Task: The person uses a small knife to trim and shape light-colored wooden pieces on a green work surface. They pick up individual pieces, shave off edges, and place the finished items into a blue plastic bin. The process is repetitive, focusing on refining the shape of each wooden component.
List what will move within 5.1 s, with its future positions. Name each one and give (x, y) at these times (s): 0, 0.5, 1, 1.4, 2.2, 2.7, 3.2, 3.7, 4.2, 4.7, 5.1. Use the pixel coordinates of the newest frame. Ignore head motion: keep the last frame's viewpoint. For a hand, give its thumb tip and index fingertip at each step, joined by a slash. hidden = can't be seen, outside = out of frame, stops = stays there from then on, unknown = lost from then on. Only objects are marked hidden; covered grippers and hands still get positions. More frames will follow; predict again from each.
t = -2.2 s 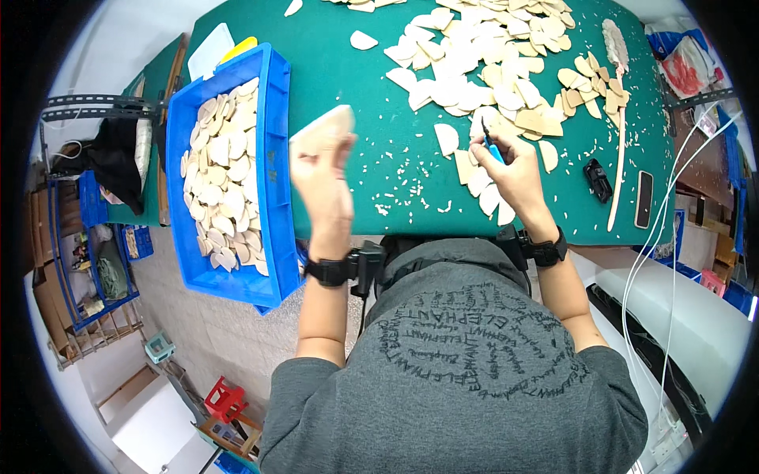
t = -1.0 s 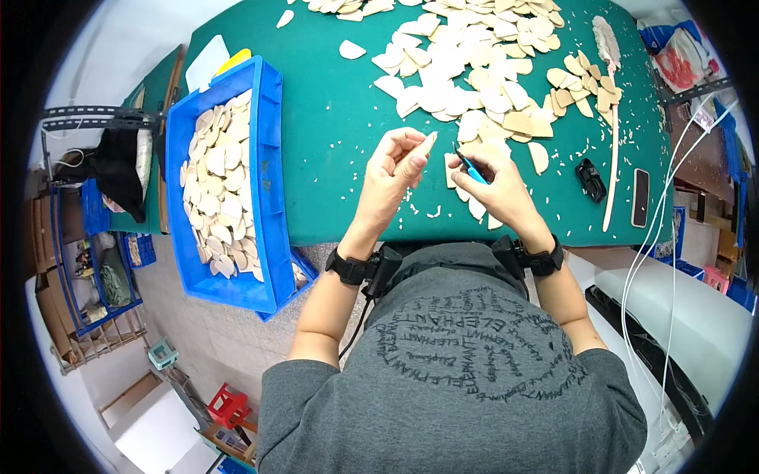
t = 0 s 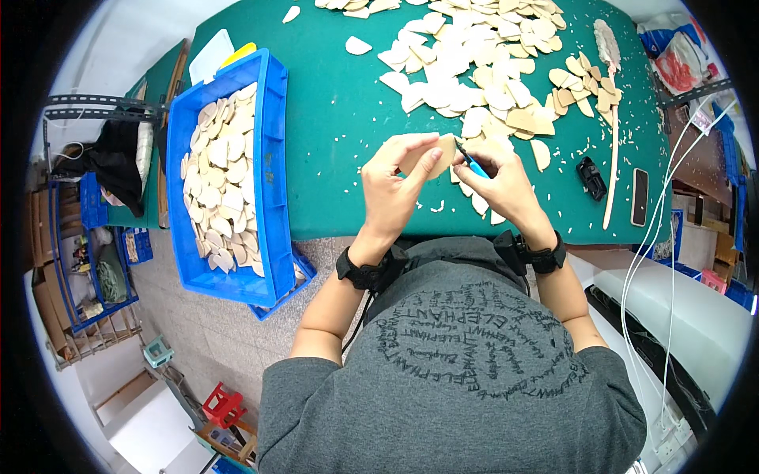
small blue-handled cutter: (474, 166) (461, 166) (533, 157) (515, 175) (489, 161) (473, 155) (528, 162) (543, 172) (513, 171) (493, 171) (475, 172)
half-round wooden piece: (435, 156) (417, 161) hidden hidden hidden hidden hidden hidden hidden hidden hidden
half-round wooden piece: (456, 163) (456, 163) (456, 163) (463, 153) (449, 154) (405, 156) hidden hidden hidden hidden hidden
half-round wooden piece: (471, 182) (471, 182) (471, 182) (471, 182) (471, 182) (471, 182) (471, 182) (477, 174) (485, 164) (459, 162) (438, 162)
left hand: (436, 152)/(433, 138) (421, 157)/(417, 143) (368, 126)/(350, 116) (458, 155)/(453, 151) (448, 155)/(442, 139) (405, 153)/(403, 141) (446, 160)/(443, 149) (482, 187)/(477, 174) (488, 161)/(480, 148) (464, 160)/(455, 147) (442, 161)/(435, 147)
right hand: (459, 168)/(458, 163) (448, 171)/(449, 167) (515, 156)/(513, 154) (501, 175)/(502, 170) (474, 167)/(472, 160) (457, 162)/(454, 159) (510, 162)/(508, 158) (528, 174)/(527, 168) (499, 179)/(495, 168) (481, 176)/(476, 166) (464, 179)/(459, 170)

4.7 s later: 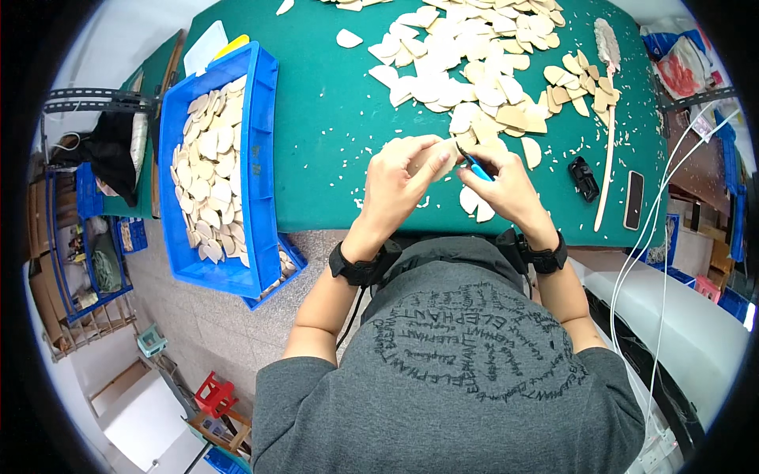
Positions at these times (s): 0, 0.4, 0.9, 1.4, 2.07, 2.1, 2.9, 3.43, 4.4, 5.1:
small blue-handled cutter: (477, 168) (458, 169) (507, 155) (552, 175) (530, 156) (529, 156) (516, 159) (545, 151) (536, 160) (531, 156)
half-round wooden piece: (439, 159) (418, 158) (193, 153) hidden hidden hidden hidden hidden hidden hidden
half-round wooden piece: hidden hidden hidden (466, 122) (497, 143) (497, 143) (487, 149) (222, 135) hidden hidden
half-round wooden piece: (459, 147) (459, 147) (459, 147) (459, 147) (459, 147) (459, 147) (459, 147) (459, 147) (504, 141) (497, 141)
left hand: (445, 156)/(437, 143) (423, 157)/(417, 143) (214, 139)/(190, 143) (486, 133)/(471, 129) (498, 139)/(496, 125) (498, 139)/(495, 125) (488, 144)/(485, 129) (247, 126)/(234, 126) (503, 142)/(495, 131) (498, 145)/(488, 128)
right hand: (463, 174)/(460, 162) (446, 176)/(442, 166) (487, 157)/(485, 152) (537, 173)/(535, 166) (516, 157)/(513, 143) (516, 158)/(512, 143) (506, 163)/(501, 156) (529, 153)/(525, 150) (522, 160)/(519, 153) (518, 157)/(515, 150)

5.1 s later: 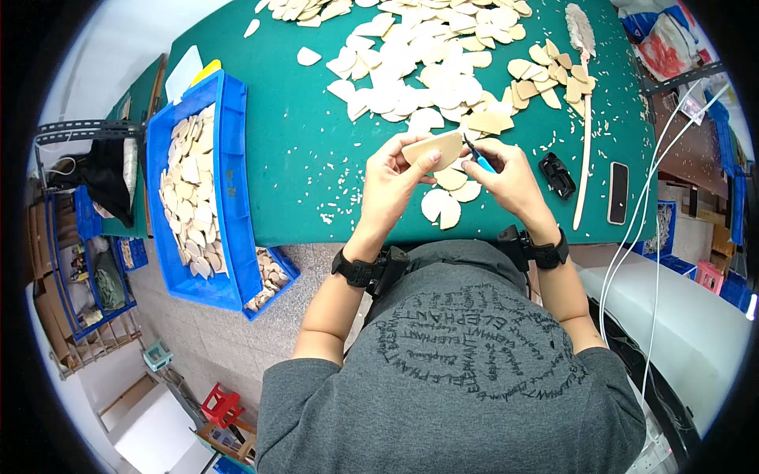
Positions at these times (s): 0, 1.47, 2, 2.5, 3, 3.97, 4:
small blue-handled cutter: (482, 160) (515, 174) (489, 179) (479, 179) (469, 176) (501, 189) (503, 197)
half-round wooden piece: hidden (423, 147) (431, 157) (437, 169) (430, 167) hidden hidden
left hand: (437, 154)/(430, 136) (446, 179)/(433, 168) (446, 165)/(445, 158) (447, 170)/(441, 150) (437, 168)/(431, 149) (381, 165)/(372, 143) (409, 174)/(402, 147)
right hand: (465, 162)/(464, 155) (497, 173)/(496, 169) (474, 186)/(471, 173) (465, 185)/(462, 170) (455, 179)/(455, 171) (481, 187)/(482, 184) (483, 194)/(484, 190)

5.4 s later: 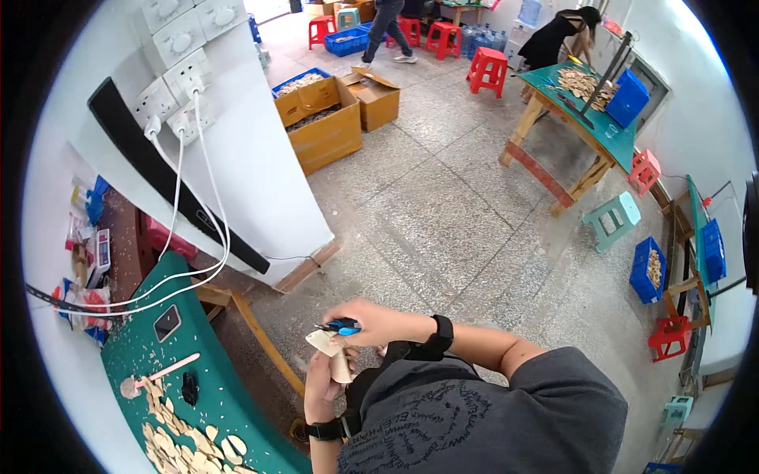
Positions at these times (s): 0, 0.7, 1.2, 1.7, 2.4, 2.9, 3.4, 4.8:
small blue-handled cutter: (342, 327) (224, 421) (212, 470) (203, 457) (188, 445) (207, 464) outside outside
half-round wooden piece: (324, 344) (227, 445) outside outside (205, 471) outside outside outside
half-round wooden piece: (340, 369) (239, 467) outside outside (204, 473) outside outside outside
left hand: (331, 342)/(341, 340) (228, 450)/(227, 448) outside outside/(219, 470) (203, 471)/(206, 467) outside outside outside
right hand: (335, 342)/(327, 326) (225, 434)/(224, 432) outside (206, 469)/(208, 464) (189, 454)/(195, 454) (212, 473)/(217, 470) outside outside

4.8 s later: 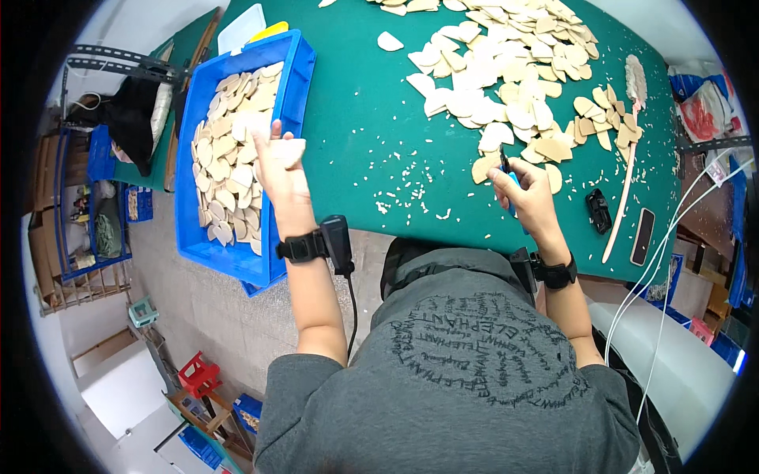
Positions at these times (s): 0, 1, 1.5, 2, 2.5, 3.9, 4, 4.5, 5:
small blue-handled cutter: (509, 174) (465, 184) (465, 187) (477, 176) (547, 166) (522, 133) (519, 142) (538, 174) (519, 181)
half-round wooden piece: (287, 152) (425, 177) (427, 176) (405, 166) hidden hidden hidden hidden hidden
heap of wooden pieces: (500, 97) (500, 97) (500, 97) (500, 97) (500, 97) (491, 140) (491, 140) (497, 132) (497, 132)
half-round wooden piece: hidden hidden hidden hidden hidden hidden hidden (486, 143) (486, 159)
left hand: (264, 135)/(279, 128) (434, 175)/(433, 154) (434, 175)/(434, 154) (407, 162)/(404, 145) (299, 90)/(271, 80) (487, 128)/(477, 100) (491, 139)/(486, 102) (488, 156)/(476, 124) (485, 155)/(485, 146)
right hand: (489, 174)/(490, 178) (446, 187)/(446, 185) (450, 190)/(451, 186) (458, 180)/(458, 182) (533, 164)/(531, 161) (517, 138)/(515, 115) (513, 145)/(512, 122) (528, 174)/(525, 167) (505, 178)/(503, 171)

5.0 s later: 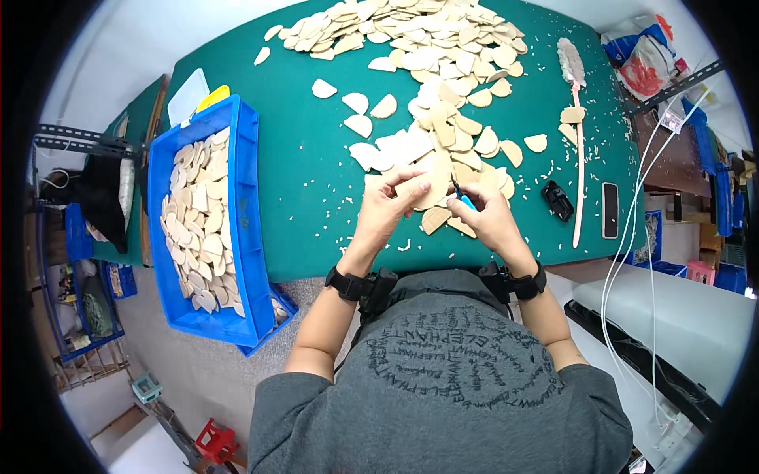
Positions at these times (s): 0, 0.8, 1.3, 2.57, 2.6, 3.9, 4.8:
small blue-handled cutter: (465, 200) (417, 212) (431, 208) (463, 212) (464, 214) (428, 195) (445, 183)
half-round wooden piece: (428, 187) (372, 210) (388, 204) hidden hidden hidden hidden
half-round wooden piece: (363, 154) (363, 154) (363, 154) (361, 149) (363, 151) (379, 194) (270, 174)
left hand: (426, 185)/(425, 175) (374, 207)/(375, 194) (389, 201)/(387, 190) (381, 153)/(364, 144) (412, 151)/(396, 140) (386, 201)/(378, 175) (274, 183)/(255, 166)
right hand: (449, 201)/(448, 194) (405, 219)/(403, 210) (421, 215)/(417, 210) (454, 217)/(457, 203) (454, 218)/(457, 204) (413, 199)/(412, 198) (426, 187)/(427, 188)

